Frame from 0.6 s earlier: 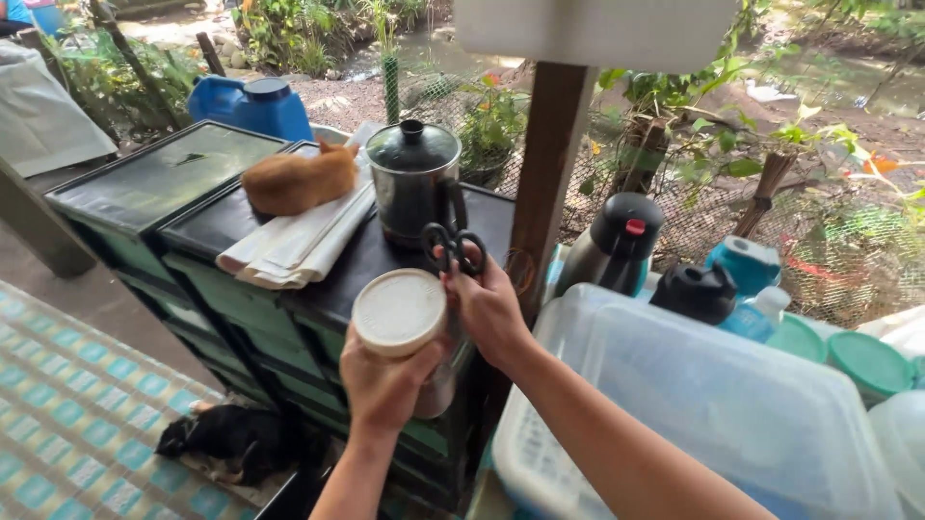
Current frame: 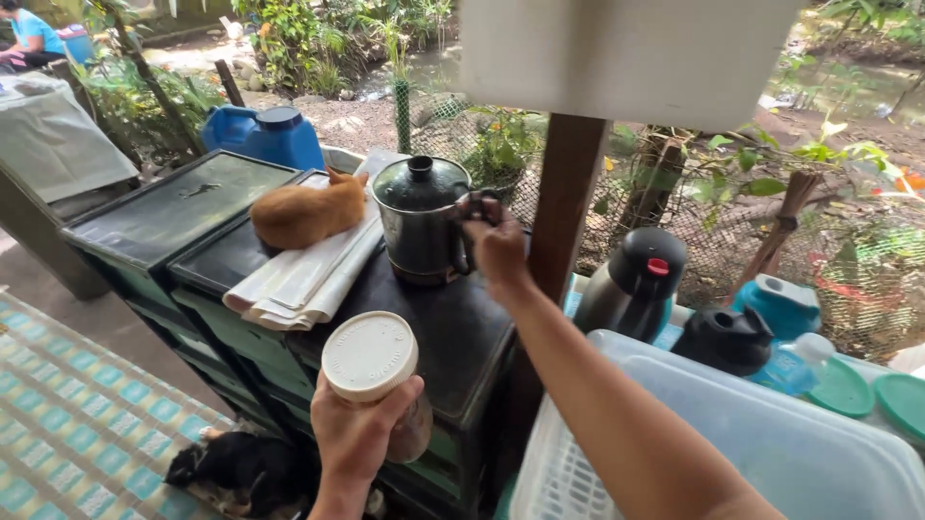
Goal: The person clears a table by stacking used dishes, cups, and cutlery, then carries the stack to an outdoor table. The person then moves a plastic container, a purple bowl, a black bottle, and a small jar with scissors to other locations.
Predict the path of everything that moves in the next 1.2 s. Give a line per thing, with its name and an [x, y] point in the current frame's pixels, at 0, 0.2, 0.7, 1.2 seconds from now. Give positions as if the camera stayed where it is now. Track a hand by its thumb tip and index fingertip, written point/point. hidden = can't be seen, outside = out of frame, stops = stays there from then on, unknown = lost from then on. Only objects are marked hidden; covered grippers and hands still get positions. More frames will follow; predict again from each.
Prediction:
small jar with white lid: [379, 380] [377, 369] [455, 335] [470, 354]
black-handled scissors: [483, 220] [484, 216] [554, 237] [585, 238]
left hand: [416, 380]/[368, 348] [415, 371]/[367, 336] [493, 345]/[449, 299] [525, 359]/[461, 311]
right hand: [463, 221]/[467, 203] [474, 213]/[472, 204] [543, 237]/[538, 214] [593, 232]/[586, 239]

